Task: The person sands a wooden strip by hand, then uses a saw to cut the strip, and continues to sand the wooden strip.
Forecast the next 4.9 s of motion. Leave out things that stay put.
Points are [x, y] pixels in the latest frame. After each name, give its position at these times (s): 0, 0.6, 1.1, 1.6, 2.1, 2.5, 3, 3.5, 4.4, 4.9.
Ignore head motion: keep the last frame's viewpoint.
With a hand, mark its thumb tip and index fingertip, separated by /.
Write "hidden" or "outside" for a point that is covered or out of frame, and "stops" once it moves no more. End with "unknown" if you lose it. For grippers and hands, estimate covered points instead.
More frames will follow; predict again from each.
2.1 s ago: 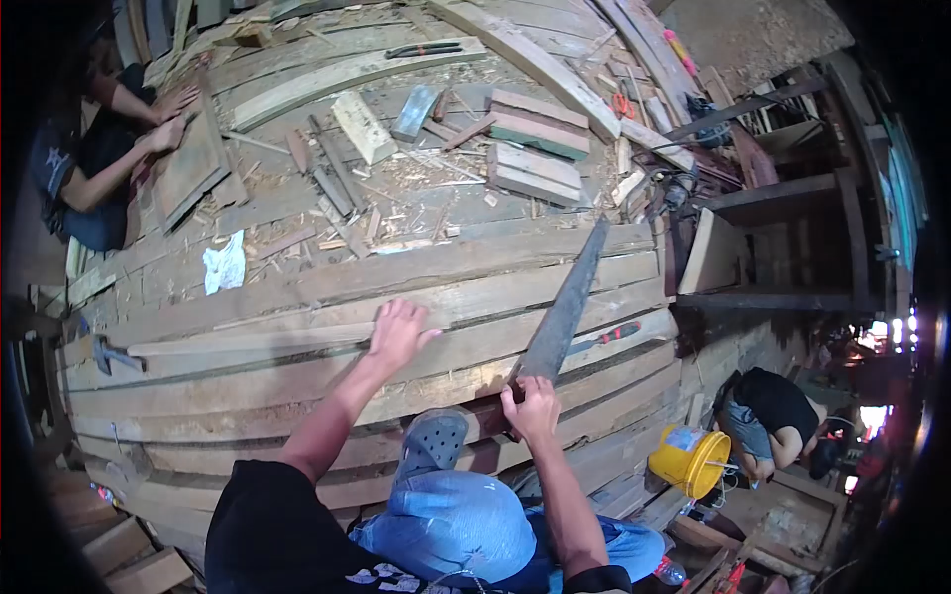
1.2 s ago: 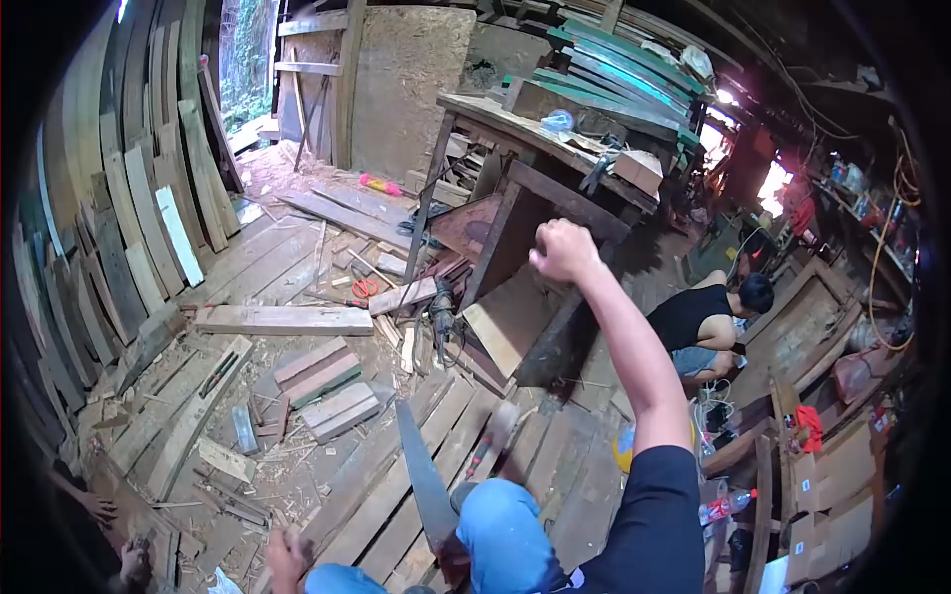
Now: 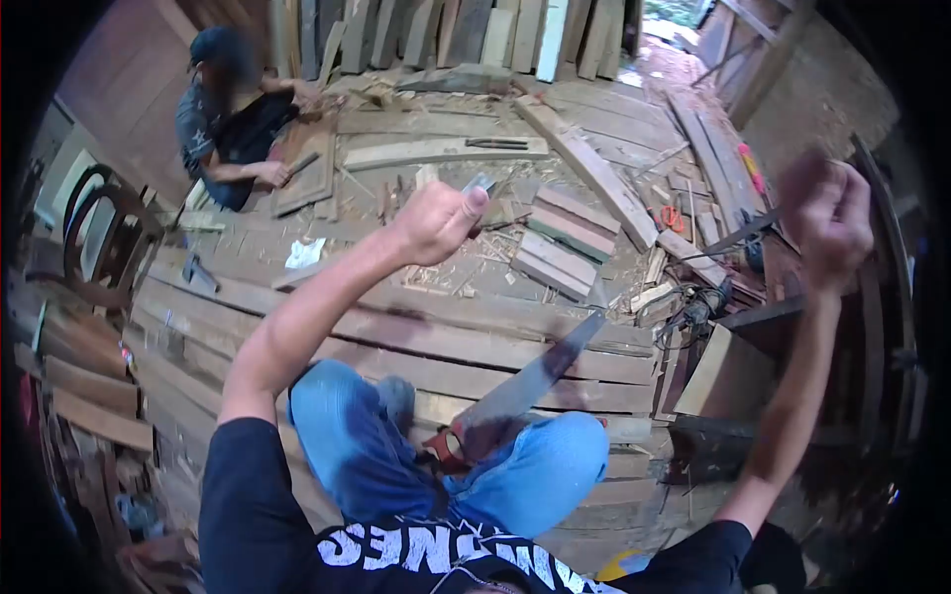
thin wooden strip: [319, 267] [360, 247] [394, 262] [403, 263] [400, 271] [382, 281] [387, 282] [383, 283] [386, 290] [395, 292]
reddish-brown sandpaper: [804, 186] [530, 205] [554, 231] [563, 247] [566, 263] [546, 259] [556, 271] [544, 284] [549, 302] [547, 304]
left hand: [485, 193]/[461, 232] [526, 219]/[502, 256] [543, 278]/[532, 252] [548, 280]/[534, 256] [550, 279]/[538, 256] [536, 272]/[520, 259] [534, 270]/[518, 271] [532, 260]/[499, 285] [539, 270]/[507, 295] [540, 278]/[506, 304]
right hand: [834, 171]/[832, 164] [526, 236]/[537, 216] [553, 248]/[555, 228] [561, 256]/[560, 240] [563, 271]/[564, 255] [546, 270]/[545, 251] [564, 262]/[555, 243] [548, 262]/[548, 251] [548, 264]/[550, 277] [543, 263]/[547, 272]

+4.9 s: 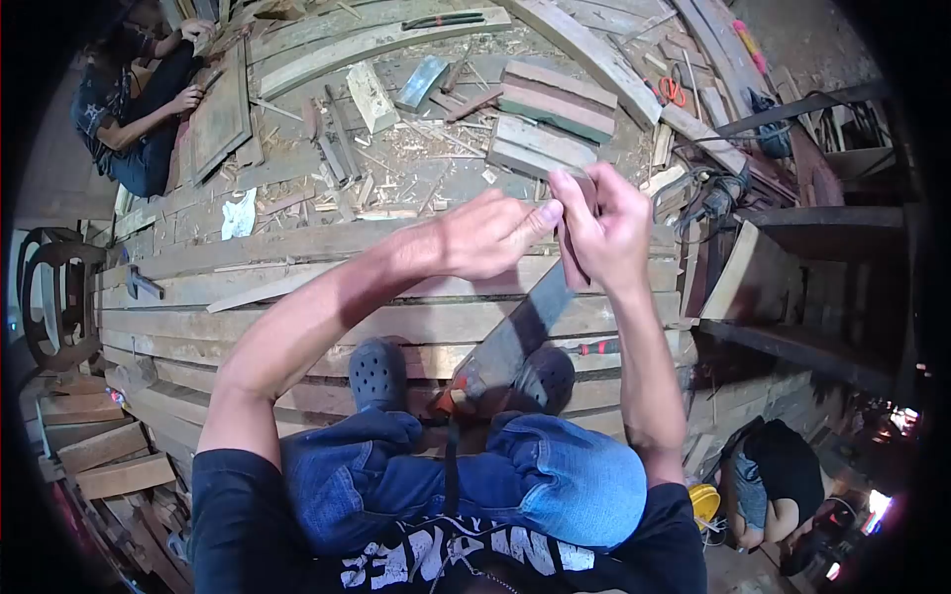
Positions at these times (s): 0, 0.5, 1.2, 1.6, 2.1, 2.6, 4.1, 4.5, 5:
thin wooden strip: [319, 270] [312, 268] [320, 266] [318, 262] [311, 270] [325, 269] [398, 282] stops
reddish-brown sandpaper: [572, 238] [575, 232] [576, 236] [581, 217] [516, 233] [541, 212] [487, 243] [516, 231] [524, 237]
left hand: [557, 199]/[503, 240] [555, 196]/[499, 238] [554, 195]/[502, 235] [546, 169]/[507, 218] [486, 241]/[483, 220] [508, 228]/[492, 214] [470, 265]/[464, 249] stops
right hand: [557, 171]/[563, 183] [564, 171]/[569, 186] [567, 176]/[572, 189] [562, 190]/[576, 199] [505, 227]/[518, 228] [526, 207]/[535, 216] [484, 241]/[500, 245] [517, 223]/[524, 234] [525, 226]/[531, 235]

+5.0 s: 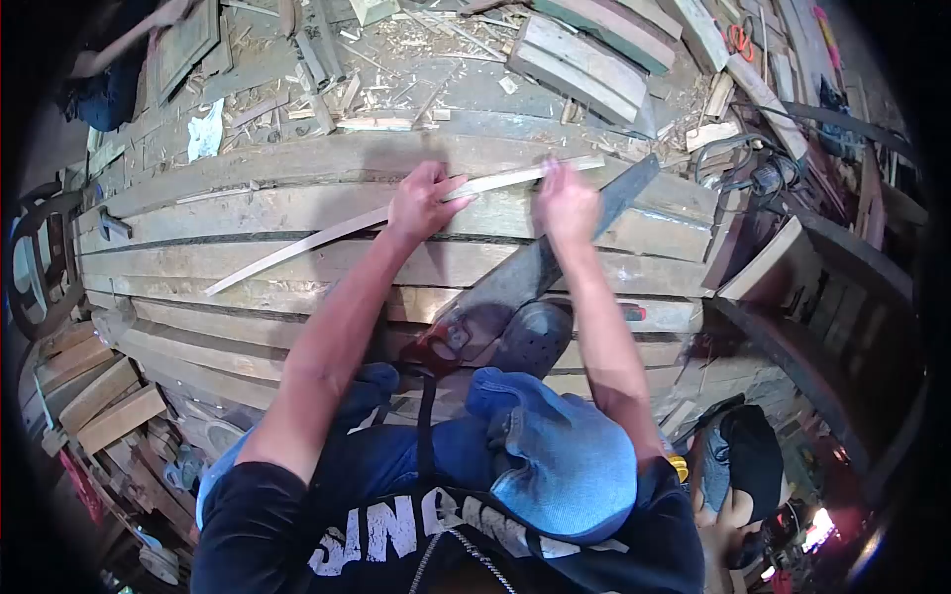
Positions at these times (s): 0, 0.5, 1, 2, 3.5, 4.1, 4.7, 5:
thin wooden strip: [382, 215] [381, 216] [379, 216] [382, 214] [379, 216] [456, 190] [357, 219] [354, 222]
reddish-brown sandpaper: [545, 175] [497, 188] [543, 169] [578, 166] [470, 192] [494, 178] [473, 185] [482, 181]
left hand: [468, 198]/[467, 176] [467, 196]/[464, 175] [469, 203]/[459, 178] [469, 201]/[459, 177] [467, 201]/[460, 175] [435, 210]/[447, 184] stops
right hand: [548, 163]/[553, 174] [499, 180]/[507, 188] [537, 160]/[540, 179] [567, 155]/[564, 168] [474, 180]/[483, 191] [494, 172]/[509, 184] [476, 177]/[484, 192] [489, 171]/[495, 180]

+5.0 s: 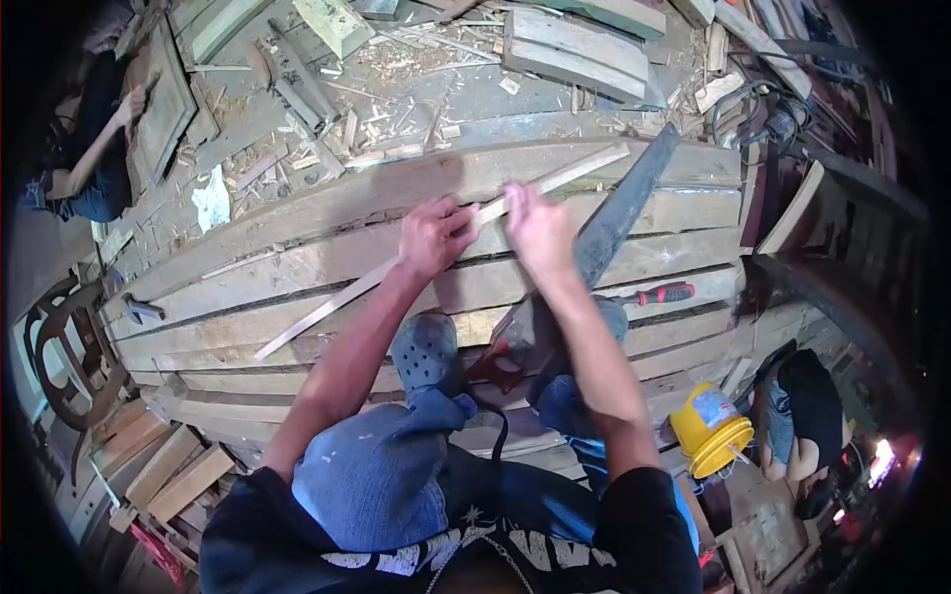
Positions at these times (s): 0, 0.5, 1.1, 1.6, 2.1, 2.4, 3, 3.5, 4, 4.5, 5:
reddish-brown sandpaper: [513, 198] [565, 176] [603, 160] [552, 180] [572, 178] [546, 186] [548, 185] [576, 167] [607, 162] [491, 205] [576, 169]
right hand: [518, 187]/[524, 194] [563, 165]/[568, 178] [603, 145]/[602, 153] [552, 174]/[563, 188] [569, 167]/[573, 180] [538, 181]/[546, 189] [554, 175]/[562, 181] [577, 160]/[586, 170] [596, 151]/[597, 160] [498, 194]/[507, 199] [552, 171]/[561, 186]

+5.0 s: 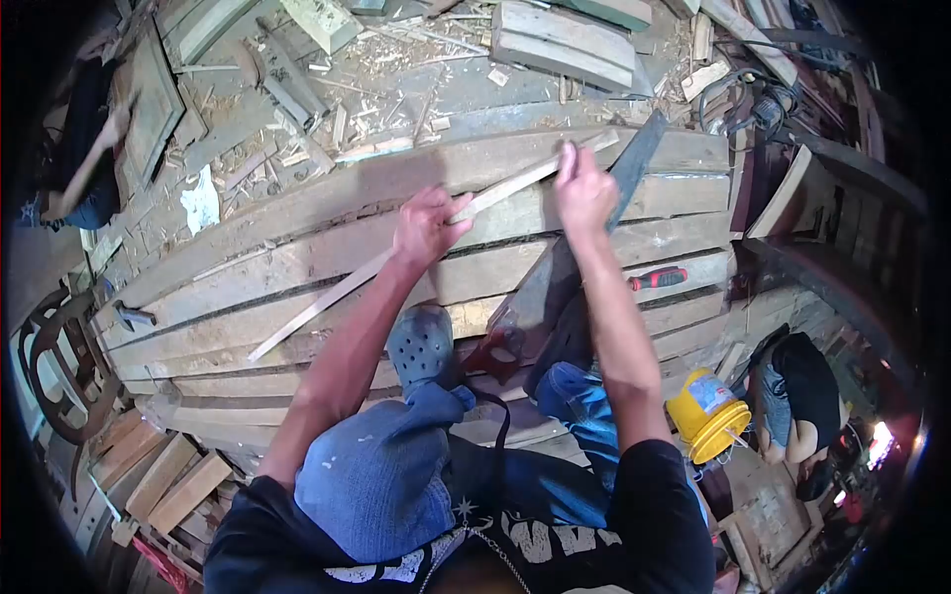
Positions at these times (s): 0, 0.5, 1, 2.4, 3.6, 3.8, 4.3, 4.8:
thin wooden strip: [386, 258] [385, 258] [387, 257] [453, 219] stops
reddish-brown sandpaper: [568, 156] [496, 200] [584, 163] [592, 153] [622, 136] [610, 149] [616, 151] [622, 144]
right hand: [543, 157]/[553, 173] [494, 196]/[501, 197] [558, 161]/[559, 172] [592, 145]/[591, 149] [613, 133]/[610, 142] [607, 140]/[604, 151] [613, 142]/[610, 152] [615, 136]/[613, 147]

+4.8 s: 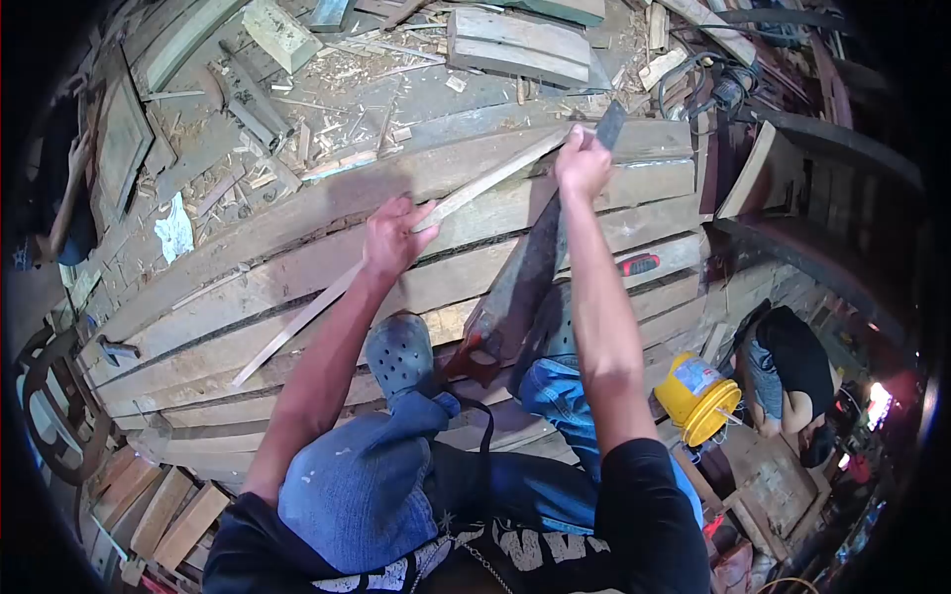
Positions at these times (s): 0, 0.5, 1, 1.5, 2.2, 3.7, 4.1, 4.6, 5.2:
reddish-brown sandpaper: [581, 138] [578, 132] [563, 151] [578, 128] [578, 138] [583, 135] [572, 150] [550, 152] [561, 147]
right hand: [574, 130]/[573, 142] [574, 124]/[572, 138] [556, 141]/[553, 154] [568, 120]/[567, 136] [574, 128]/[574, 143] [575, 125]/[574, 144] [564, 142]/[560, 157] [536, 141]/[541, 153] [553, 134]/[558, 147]

